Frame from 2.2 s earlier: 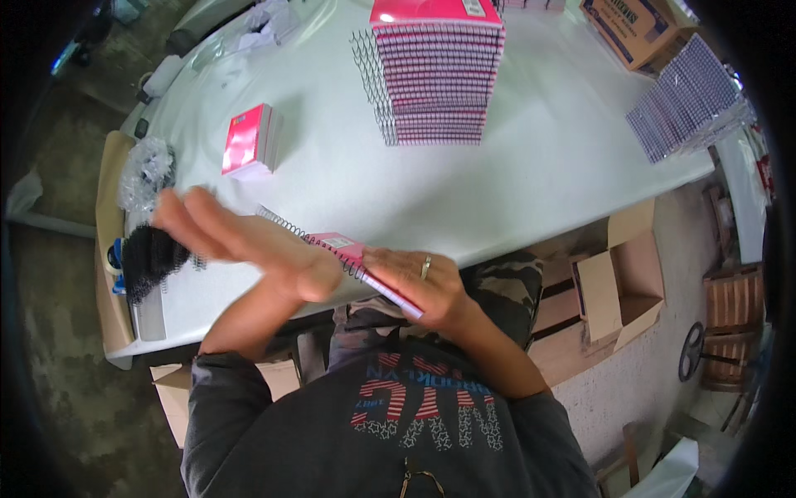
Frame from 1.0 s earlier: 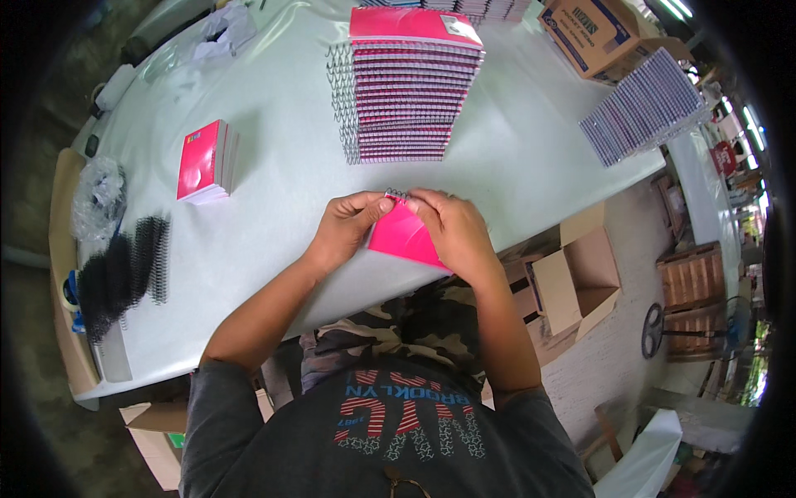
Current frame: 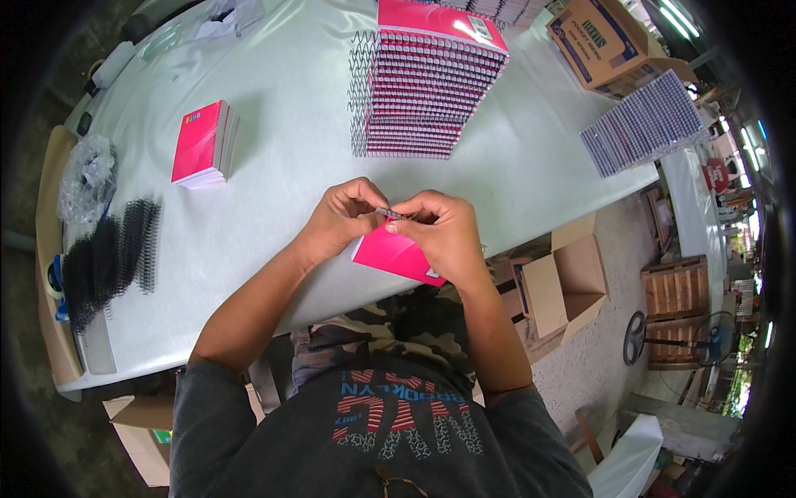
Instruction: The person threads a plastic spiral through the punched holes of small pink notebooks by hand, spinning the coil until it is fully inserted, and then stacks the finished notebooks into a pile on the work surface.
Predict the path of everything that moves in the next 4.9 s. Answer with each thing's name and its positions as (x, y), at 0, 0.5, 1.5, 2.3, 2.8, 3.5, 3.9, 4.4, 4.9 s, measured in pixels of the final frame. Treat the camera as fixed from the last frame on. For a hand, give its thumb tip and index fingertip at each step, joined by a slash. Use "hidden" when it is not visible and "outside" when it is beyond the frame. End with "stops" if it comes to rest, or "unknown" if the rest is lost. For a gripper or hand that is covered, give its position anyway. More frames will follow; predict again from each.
small pink notebook: (398, 251) (410, 263) (463, 137) (444, 21) stops
small pink notebook: (199, 142) (199, 142) (199, 142) (199, 142) (199, 142) (359, 243) (364, 240) (364, 237) (365, 233)
black plastic spiral coil: (396, 215) (422, 208) (500, 189) (443, 39) stops
black plastic spiral coil: hidden hidden hidden hidden hidden hidden hidden (153, 233) (284, 226)
left hand: (382, 219)/(381, 212) (433, 248)/(441, 218) (562, 424)/(592, 372) outside/(374, 18) (240, 112)/(237, 83) (316, 244)/(296, 204) (284, 233)/(278, 210) (165, 218)/(170, 217) (290, 213)/(291, 245)
right hand: (393, 222)/(394, 212) (403, 215)/(408, 207) (542, 124)/(555, 105) (496, 36)/(492, 30) (538, 132)/(547, 114) (383, 244)/(371, 214) (374, 247)/(363, 231) (378, 242)/(367, 224) (381, 240)/(368, 222)

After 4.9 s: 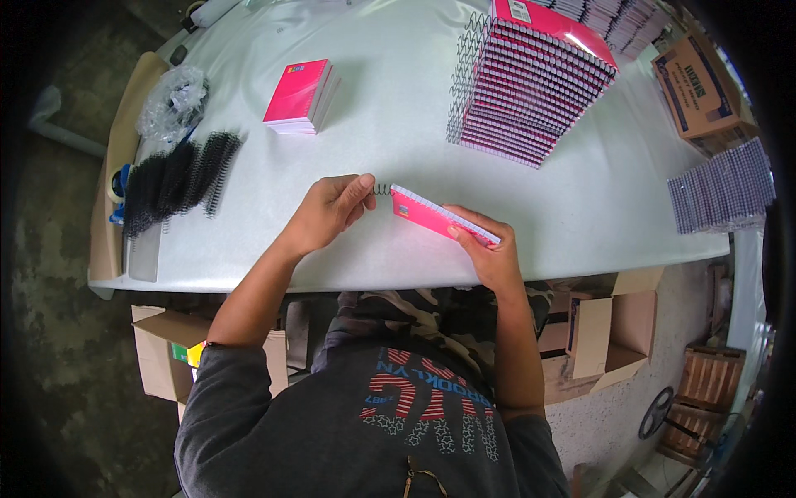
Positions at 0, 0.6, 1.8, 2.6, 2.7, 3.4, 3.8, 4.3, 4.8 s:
small pink notebook: (440, 218) (443, 219) (438, 227) (461, 265) (426, 261) (424, 264) (451, 243) (515, 230) (466, 234)
black plastic spiral coil: (363, 189) (363, 192) hidden (372, 185) (359, 202) (389, 228) (424, 208) (521, 226) (479, 192)
left hand: (372, 178)/(365, 210) (380, 205)/(396, 177) (389, 209)/(397, 191) (415, 302)/(403, 216) (419, 303)/(383, 216) (441, 293)/(432, 243) (443, 315)/(448, 251) (488, 298)/(503, 210) (461, 194)/(475, 187)
right hand: (454, 229)/(446, 208) (453, 229)/(446, 208) (446, 235)/(437, 213) (458, 263)/(454, 238) (451, 268)/(439, 250) (440, 275)/(438, 247) (450, 261)/(460, 227) (459, 261)/(523, 200) (479, 209)/(479, 206)

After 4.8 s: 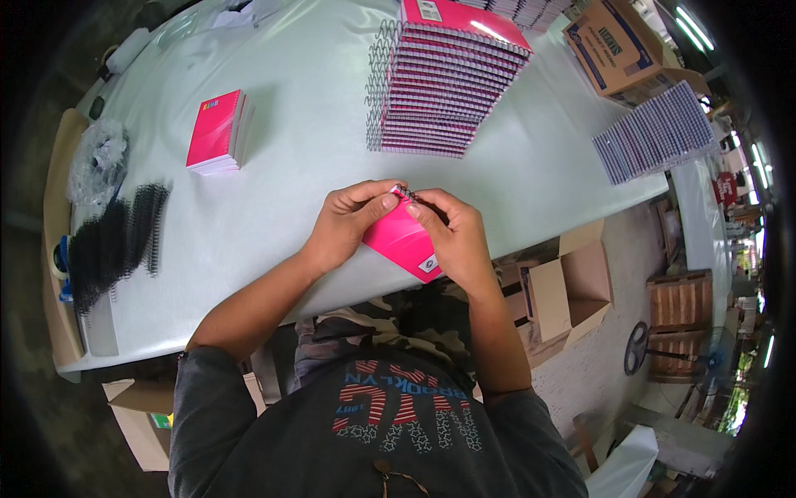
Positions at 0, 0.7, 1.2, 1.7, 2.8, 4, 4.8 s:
small pink notebook: (403, 239) (397, 251) (477, 150) (507, 42) (470, 17) (463, 18) (463, 18)
small pink notebook: (214, 128) (214, 128) (214, 128) (214, 128) (214, 128) (365, 231) (363, 232)
black plastic spiral coil: (407, 194) (408, 225) (495, 193) (519, 12) (469, 1) hidden hidden
left hand: (389, 200)/(402, 190) (382, 225)/(382, 215) (424, 188)/(413, 144) outside (392, 7)/(374, 7) (336, 243)/(333, 215) (160, 203)/(158, 197)
right hand: (410, 210)/(410, 207) (399, 234)/(405, 225) (530, 152)/(538, 136) (536, 67)/(547, 34) (527, 47)/(528, 44) (380, 233)/(369, 212) (377, 234)/(367, 216)

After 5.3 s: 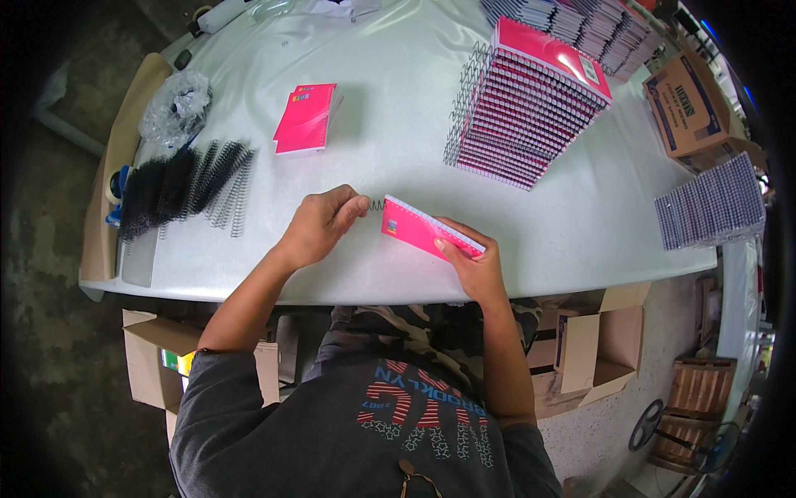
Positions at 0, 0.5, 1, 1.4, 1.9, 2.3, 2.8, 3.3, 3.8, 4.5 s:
small pink notebook: (428, 232) (430, 238) (427, 242) (430, 244) (426, 267) (417, 288) (405, 297) (402, 283) (438, 259) (469, 269)
black plastic spiral coil: (358, 205) (346, 196) (363, 206) (332, 201) (347, 206) (340, 214) (337, 245) (351, 245) (411, 237) (479, 235)
left hand: (365, 202)/(356, 217) (363, 203)/(363, 191) (370, 220)/(379, 203) (379, 223)/(384, 206) (393, 277)/(390, 214) (377, 340)/(361, 269) (390, 327)/(357, 247) (408, 333)/(400, 274) (428, 347)/(430, 279) (465, 229)/(465, 228)
right hand: (439, 240)/(436, 221) (437, 245)/(431, 226) (434, 249)/(425, 227) (432, 252)/(423, 229) (428, 270)/(418, 246) (411, 297)/(404, 267) (401, 302)/(391, 277) (399, 300)/(394, 267) (412, 290)/(421, 249) (472, 244)/(478, 239)

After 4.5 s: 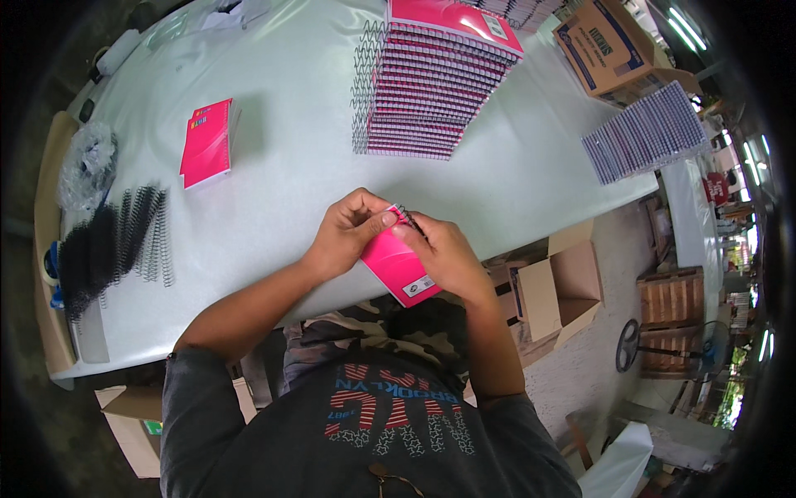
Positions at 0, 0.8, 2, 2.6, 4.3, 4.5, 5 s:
small pink notebook: (400, 261) (400, 247) (457, 14) stops
small pink notebook: (206, 147) (206, 147) (206, 147) (206, 147) (349, 227) (346, 236) (350, 227)
black plastic spiral coil: (407, 218) (414, 215) (447, 32) stops
left hand: (390, 216)/(390, 214) (385, 213)/(396, 205) outside outside/(379, 13) (316, 234)/(304, 195) (309, 243)/(305, 216) (161, 226)/(148, 230)
right hand: (401, 228)/(406, 221) (405, 222)/(410, 208) (497, 28)/(522, 27) (503, 38)/(513, 36) (360, 234)/(355, 209) (356, 242)/(348, 221) (365, 234)/(352, 215)

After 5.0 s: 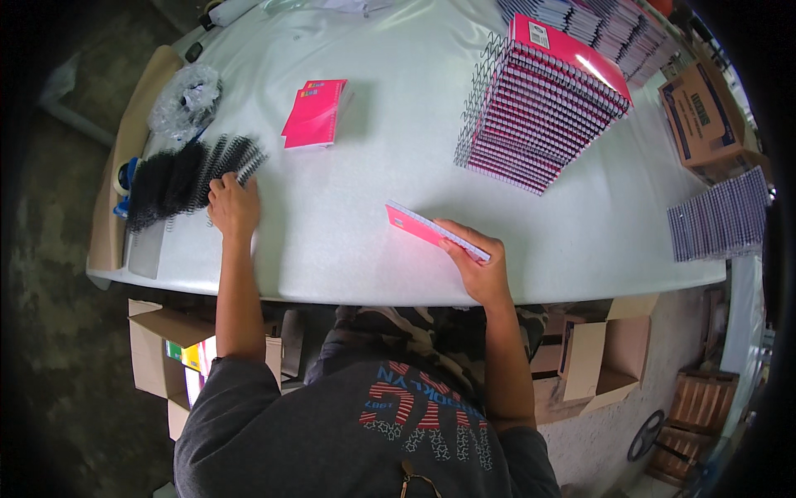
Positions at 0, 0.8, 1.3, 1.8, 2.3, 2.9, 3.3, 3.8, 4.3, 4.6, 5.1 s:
small pink notebook: (434, 233) (437, 228) (433, 231) (425, 234) (417, 235) (417, 243) (419, 251) (393, 268) (369, 280) (368, 280) (387, 269)
black plastic spiral coil: (231, 182) (367, 203) (345, 192) (363, 203) (370, 207) (371, 212) (366, 226) (338, 227) (327, 249) (342, 261) (371, 246)
left hand: (251, 176)/(236, 176) (372, 198)/(367, 211) (378, 198)/(379, 192) (364, 220)/(380, 200) (371, 222)/(376, 204) (375, 231)/(384, 208) (372, 241)/(376, 225) (381, 297)/(366, 226) (366, 302)/(323, 236) (397, 311)/(360, 257) (389, 313)/(375, 256)
right hand: (446, 244)/(439, 223) (447, 238)/(443, 216) (441, 241)/(436, 221) (429, 241)/(423, 218) (422, 243)/(414, 219) (423, 249)/(415, 227) (420, 257)/(414, 232) (400, 277)/(391, 250) (385, 295)/(372, 266) (382, 295)/(372, 267) (394, 292)/(397, 257)

